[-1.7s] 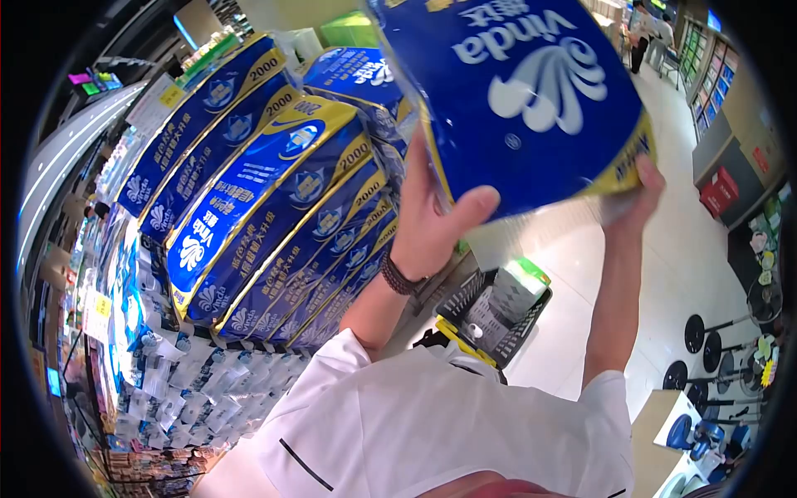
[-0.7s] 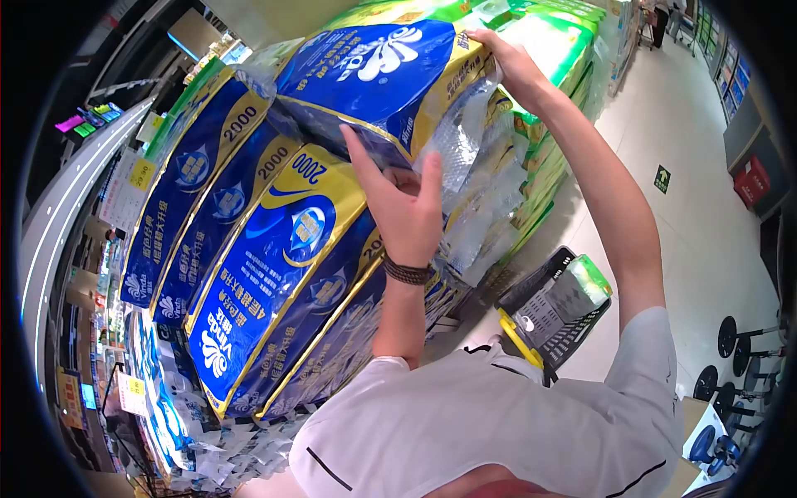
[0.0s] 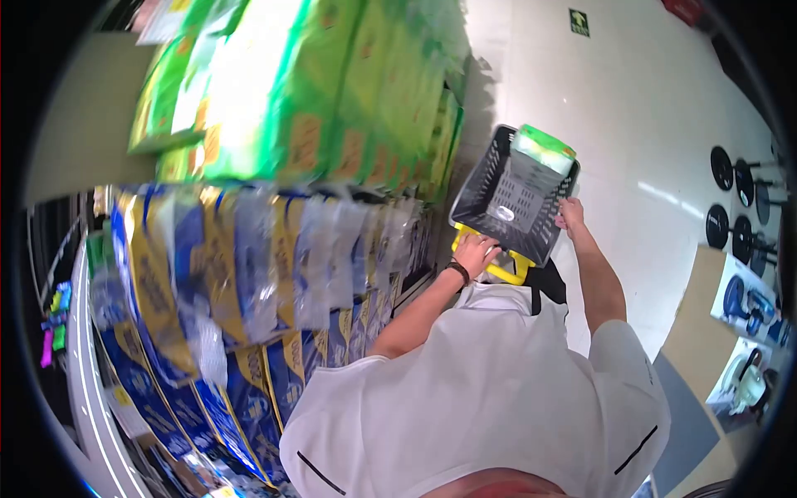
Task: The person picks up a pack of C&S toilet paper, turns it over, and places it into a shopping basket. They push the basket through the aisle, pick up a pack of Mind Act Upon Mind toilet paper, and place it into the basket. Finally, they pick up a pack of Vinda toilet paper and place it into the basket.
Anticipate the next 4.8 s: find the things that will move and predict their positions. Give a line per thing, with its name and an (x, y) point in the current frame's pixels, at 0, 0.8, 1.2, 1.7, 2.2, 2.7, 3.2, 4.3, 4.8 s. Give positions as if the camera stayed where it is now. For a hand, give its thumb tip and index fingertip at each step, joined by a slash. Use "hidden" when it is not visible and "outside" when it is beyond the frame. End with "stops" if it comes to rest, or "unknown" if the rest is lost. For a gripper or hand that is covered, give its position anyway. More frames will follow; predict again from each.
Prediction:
green Mind Act Upon Mind toilet paper pack: (539, 159) (522, 167) (509, 188) (524, 201) (517, 30) (268, 45) (247, 28) (238, 15) (238, 15)
black wheeled shopping basket with yellow handle: (513, 199) (550, 143) (529, 126) (529, 126) (529, 126) (529, 126) (529, 126) (537, 49) (537, 8)
left hand: (497, 252)/(495, 243) (522, 229)/(514, 228) (487, 170)/(480, 184) (475, 160)/(490, 175) (223, 135)/(285, 54) (95, 157)/(110, 123) (144, 84)/(120, 93) (525, 109)/(525, 85) (533, 46)/(533, 46)
right hand: (559, 198)/(564, 198) (569, 131)/(555, 146) (543, 155)/(534, 167) (550, 186)/(542, 191) (593, 168)/(567, 99) (201, 57)/(238, 25) (221, 131)/(195, 52) (530, 104)/(534, 103) (541, 44)/(543, 44)

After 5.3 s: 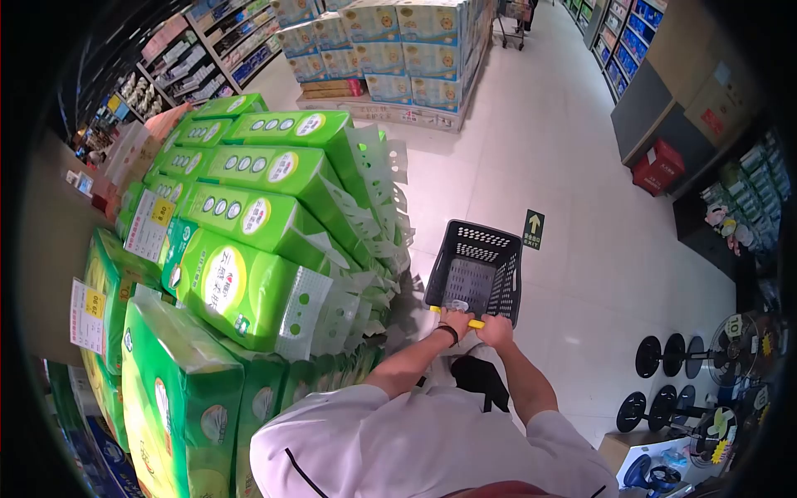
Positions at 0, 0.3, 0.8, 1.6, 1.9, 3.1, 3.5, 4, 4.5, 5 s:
black wheeled shopping basket with yellow handle: (474, 274) (485, 230) (473, 170) (399, 127) (375, 122) (287, 121) (261, 128) (240, 129) (222, 130) (206, 139)
left hand: (471, 327)/(470, 320) (488, 280)/(486, 272) (495, 209)/(484, 206) (442, 136)/(431, 132) (415, 130)/(408, 127) (312, 127)/(312, 129) (280, 131)/(282, 135) (253, 133)/(254, 136) (234, 134)/(235, 136) (220, 137)/(222, 138)
right hand: (480, 327)/(484, 323) (498, 278)/(501, 274) (502, 203)/(501, 202) (443, 123)/(442, 124) (415, 112)/(416, 113) (315, 110)/(316, 113) (285, 114)/(285, 116) (261, 121)/(262, 122) (239, 119)/(240, 121) (224, 124)/(223, 127)

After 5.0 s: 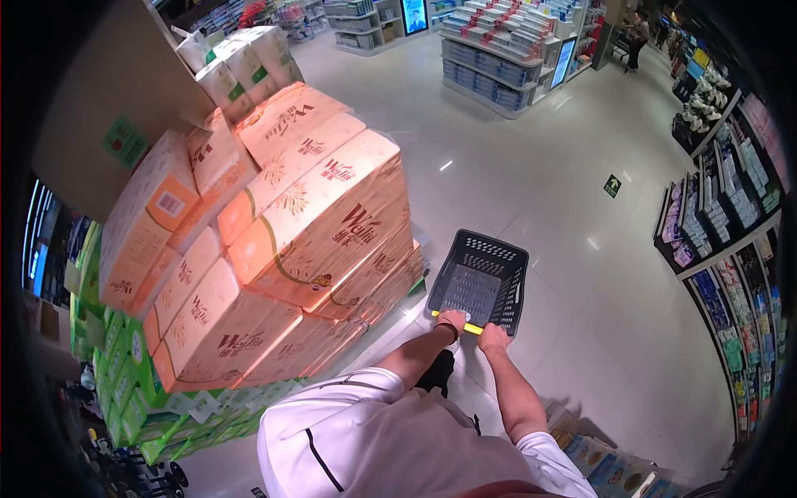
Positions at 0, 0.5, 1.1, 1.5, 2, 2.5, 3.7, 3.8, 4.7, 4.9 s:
black wheeled shopping basket with yellow handle: (478, 283) (482, 225) (469, 173) (451, 145) (428, 131) (396, 115) (351, 85) (348, 84) (316, 80) (311, 79)
left hand: (458, 320)/(458, 322) (483, 265)/(481, 268) (485, 204)/(485, 208) (472, 172)/(471, 177) (451, 151)/(452, 156) (419, 132)/(420, 136) (357, 100)/(358, 103) (355, 99)/(356, 101) (324, 89)/(325, 92) (319, 86)/(319, 88)
right hand: (484, 336)/(484, 331) (507, 273)/(507, 269) (506, 201)/(504, 200) (490, 162)/(489, 162) (467, 139)/(464, 140) (433, 119)/(431, 121) (373, 88)/(373, 90) (370, 85)/(371, 88) (336, 78)/(335, 79) (331, 78)/(331, 79)

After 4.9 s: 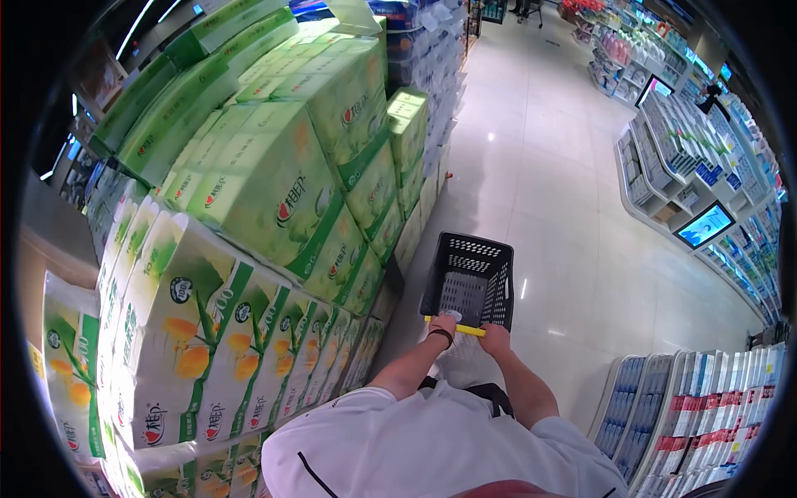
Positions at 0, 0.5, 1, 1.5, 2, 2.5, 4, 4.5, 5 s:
black wheeled shopping basket with yellow handle: (468, 283) (483, 232) (494, 192) (492, 165) (491, 139) (492, 123) (518, 45) stops
blue Wider 1800 toilet paper pack with orange logo: hidden (361, 8) (361, 8) (361, 8) (361, 8) (361, 8) (367, 8) (407, 11) (430, 28)
left hand: (450, 323)/(449, 323) (463, 267)/(461, 268) (472, 227)/(471, 228) (477, 194)/(475, 196) (476, 160)/(475, 162) (486, 155)/(474, 140) (422, 16)/(421, 25) (460, 20)/(461, 28) (441, 11)/(424, 20)
right hand: (480, 335)/(481, 330) (494, 278)/(494, 274) (500, 235)/(502, 232) (504, 201)/(503, 198) (498, 170)/(499, 169) (505, 144)/(507, 145) (446, 3)/(443, 15) (485, 7)/(486, 15) (511, 18)/(511, 29)

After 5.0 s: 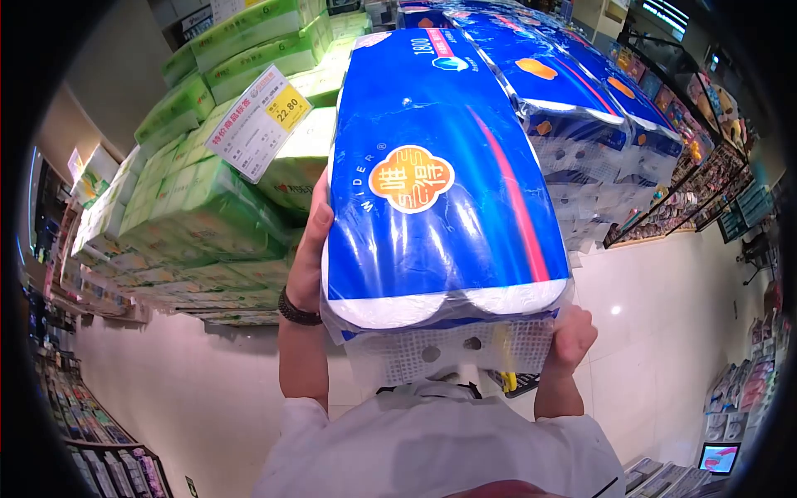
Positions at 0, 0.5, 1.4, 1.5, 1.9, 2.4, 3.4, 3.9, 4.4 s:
blue Wider 1800 toilet paper pack with orange logo: (436, 187) (450, 179) (395, 170) (389, 167) (405, 219) (461, 182) (475, 200) (491, 264) (464, 360)
left hand: (300, 202)/(352, 179) (348, 173)/(339, 160) (330, 248)/(339, 208) (312, 252)/(343, 212) (378, 142)/(426, 137) (473, 181)/(499, 176) (454, 221)/(469, 209) (445, 267)/(459, 252) (428, 348)/(440, 338)
right hand: (561, 332)/(553, 339) (534, 165)/(498, 182) (466, 353)/(483, 277) (464, 371)/(484, 299) (468, 477)/(453, 402) (502, 115)/(499, 47) (669, 248)/(653, 226) (613, 340)/(632, 282) (579, 384)/(597, 339)

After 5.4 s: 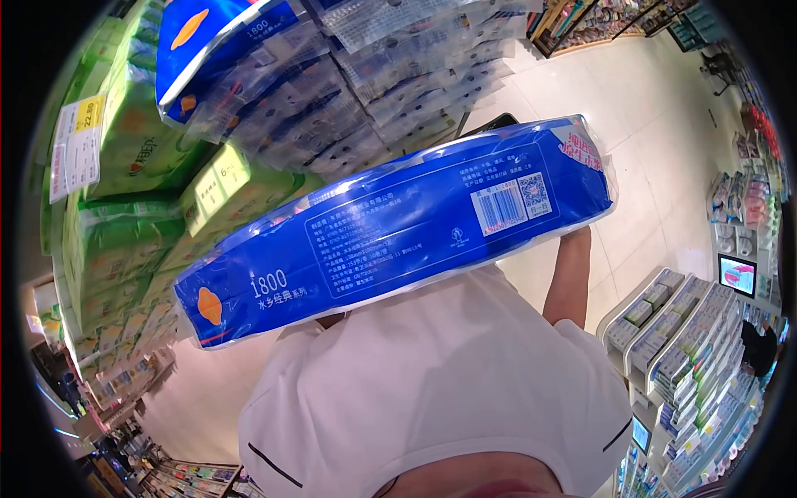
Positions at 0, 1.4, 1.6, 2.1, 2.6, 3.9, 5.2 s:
black wheeled shopping basket with yellow handle: (492, 126) (492, 126) (492, 126) (492, 126) (492, 126) (528, 168) (576, 94)
blue Wider 1800 toilet paper pack with orange logo: (398, 234) (529, 184) (534, 170) (509, 175) (484, 184) (512, 179) (512, 179)
left hand: (362, 233)/(376, 217) (506, 147)/(516, 157) (506, 124)/(517, 138) (510, 141)/(505, 153) (484, 173)/(473, 167) (474, 204)/(483, 195) (567, 137)/(561, 126)
right hand: (545, 199)/(552, 156) (601, 156)/(572, 156) (592, 174)/(571, 164) (548, 187)/(536, 177) (497, 203)/(490, 207) (474, 205)/(483, 203) (585, 142)/(583, 137)

